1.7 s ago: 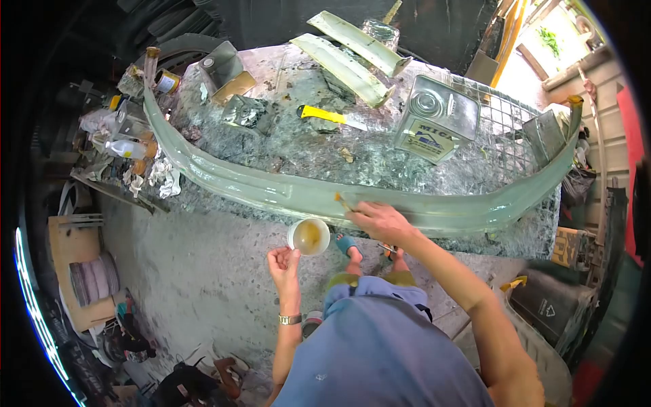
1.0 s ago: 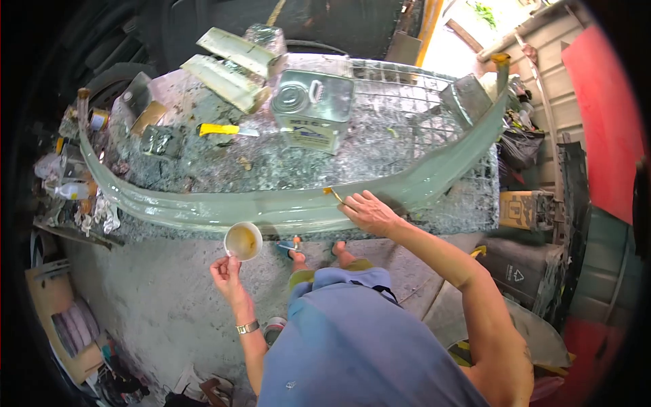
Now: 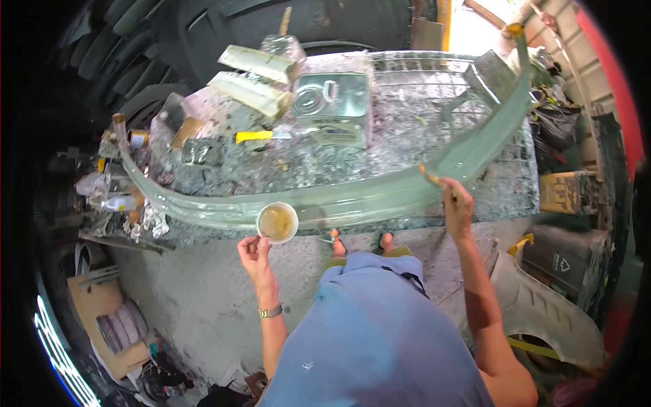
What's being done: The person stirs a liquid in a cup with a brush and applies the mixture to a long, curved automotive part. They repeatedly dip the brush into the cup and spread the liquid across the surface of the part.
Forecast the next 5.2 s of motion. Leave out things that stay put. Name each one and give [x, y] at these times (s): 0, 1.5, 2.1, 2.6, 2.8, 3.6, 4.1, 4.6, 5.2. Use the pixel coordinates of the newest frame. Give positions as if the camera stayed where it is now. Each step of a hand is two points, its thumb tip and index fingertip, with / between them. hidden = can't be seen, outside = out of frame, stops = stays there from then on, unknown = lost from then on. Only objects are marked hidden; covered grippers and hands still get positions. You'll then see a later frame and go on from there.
white plastic cup: [277, 223] [236, 224] [237, 225] [229, 237] [226, 234] [225, 237] [235, 220] [260, 211] [372, 198]
small paintbrush: [431, 177] [295, 204] [378, 191] [291, 207] [357, 194] [312, 201] [442, 167] [374, 197] [391, 197]
left hand: [261, 240]/[254, 239] [226, 239]/[220, 237] [225, 240]/[221, 238] [220, 252]/[218, 250] [216, 251]/[214, 249] [216, 253]/[214, 252] [221, 236]/[219, 234] [244, 227]/[239, 223] [364, 210]/[346, 201]
right hand: [444, 187]/[441, 182] [306, 208]/[309, 203] [375, 200]/[379, 195] [295, 206]/[299, 204] [369, 191]/[369, 195] [319, 205]/[320, 203] [451, 169]/[452, 172] [384, 197]/[386, 198] [422, 204]/[417, 197]

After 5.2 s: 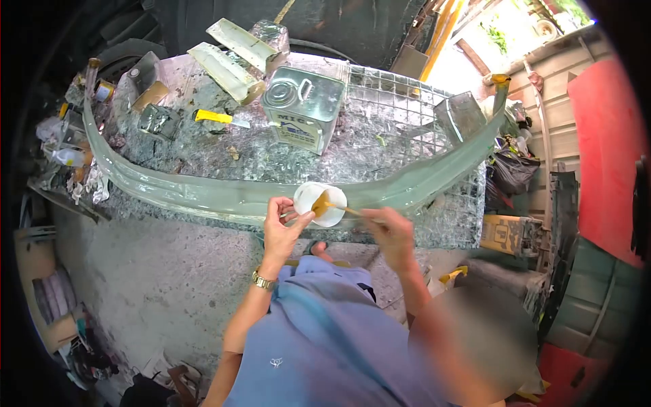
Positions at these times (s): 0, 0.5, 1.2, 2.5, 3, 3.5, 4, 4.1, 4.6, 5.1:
white plastic cup: [319, 205] [322, 207] [235, 257] [300, 263] [342, 270] [348, 259] [346, 238] [341, 234] [325, 227] [317, 223]
small paintbrush: [340, 208] [394, 193] [310, 206] [398, 200] [403, 195] [416, 194] [418, 178] [417, 182] [418, 172] [367, 207]
left hand: [309, 215]/[293, 202] [317, 219]/[298, 211] [231, 279]/[215, 276] [293, 289]/[279, 287] [340, 289]/[321, 289] [347, 277]/[326, 275] [341, 255]/[320, 250] [335, 254]/[314, 248] [316, 246]/[296, 239] [307, 241]/[288, 236]
right hand: [370, 219]/[366, 212] [400, 190]/[400, 187] [310, 208]/[314, 205] [404, 200]/[404, 195] [410, 192]/[409, 187] [420, 196]/[421, 190] [426, 180]/[425, 176] [421, 188]/[420, 181] [427, 183]/[425, 175] [374, 214]/[372, 206]

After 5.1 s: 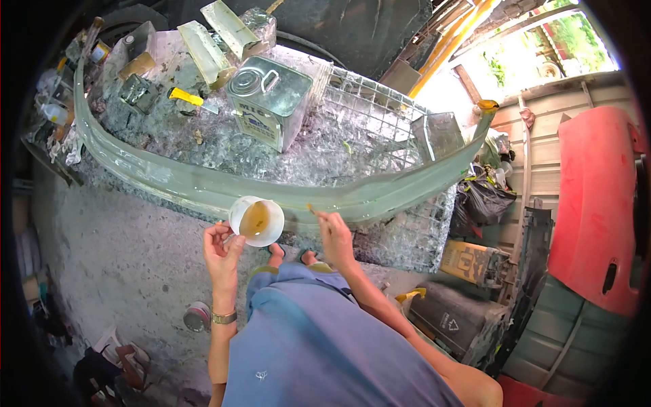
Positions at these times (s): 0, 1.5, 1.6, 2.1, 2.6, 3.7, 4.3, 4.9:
white plastic cup: [256, 221] [222, 232] [216, 238] [233, 281] [265, 279] [251, 291] [233, 287] [272, 281]
small paintbrush: [316, 214] [356, 211] [357, 209] [256, 214] [326, 211] [260, 199] [244, 207] [355, 211]
left hand: [242, 239]/[225, 229] [207, 251]/[197, 244] [205, 257]/[193, 252] [232, 302]/[220, 302] [265, 299]/[248, 299] [256, 309]/[241, 311] [238, 306]/[226, 307] [271, 301]/[259, 302]
right hand: [323, 221]/[322, 213] [365, 210]/[366, 209] [360, 208]/[359, 205] [269, 215]/[260, 214] [334, 206]/[329, 203] [252, 202]/[255, 194] [258, 207]/[252, 205] [358, 209]/[357, 208]

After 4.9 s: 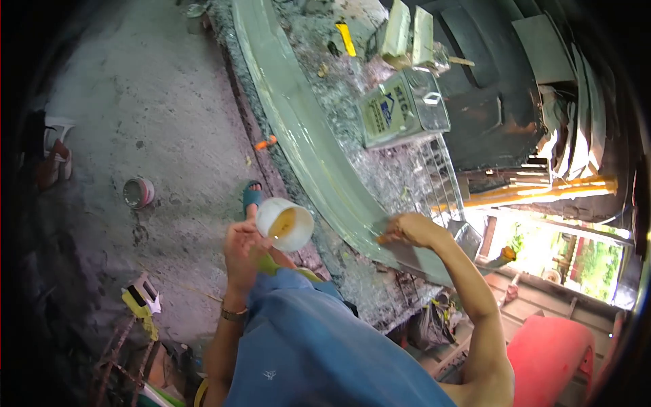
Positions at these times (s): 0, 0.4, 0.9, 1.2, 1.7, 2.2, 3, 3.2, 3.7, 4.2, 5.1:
white plastic cup: [285, 224] [264, 210] [265, 191] [284, 194] [328, 215] [326, 214] [239, 186] [211, 150] [161, 112] [168, 101] [183, 75]
small paintbrush: [387, 237] [328, 177] [305, 148] [349, 203] [345, 235] [371, 241] [292, 227] [308, 232] [394, 236] [380, 243] [366, 204]
left hand: [265, 240]/[252, 229] [250, 226]/[234, 215] [250, 204]/[237, 196] [271, 210]/[253, 195] [314, 240]/[290, 213] [313, 234]/[293, 211] [217, 191]/[210, 178] [186, 154]/[183, 141] [144, 114]/[140, 117] [151, 101]/[145, 105] [166, 72]/[161, 75]
right hand: [392, 238]/[389, 238] [329, 167]/[334, 171] [317, 156]/[314, 151] [370, 209]/[364, 202] [356, 254]/[353, 239] [388, 274]/[388, 261] [310, 237]/[303, 234] [318, 246]/[315, 240] [402, 242]/[395, 240] [363, 241]/[374, 240] [366, 215]/[366, 211]

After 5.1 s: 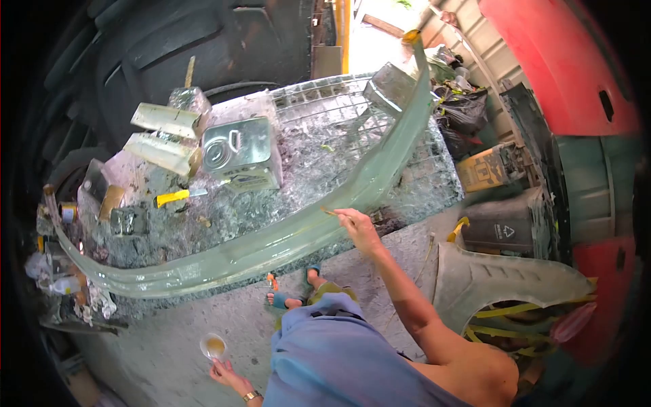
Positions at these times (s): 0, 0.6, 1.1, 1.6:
white plastic cup: [214, 346] [215, 339] [219, 344] [230, 356]
small paintbrush: [334, 212] [387, 183] [383, 181] [264, 254]
left hand: [213, 361]/[214, 363] [215, 354]/[215, 357] [220, 360]/[220, 362] [233, 370]/[235, 373]
right hand: [344, 215]/[340, 211] [383, 195]/[385, 190] [384, 185]/[382, 184] [267, 243]/[267, 245]

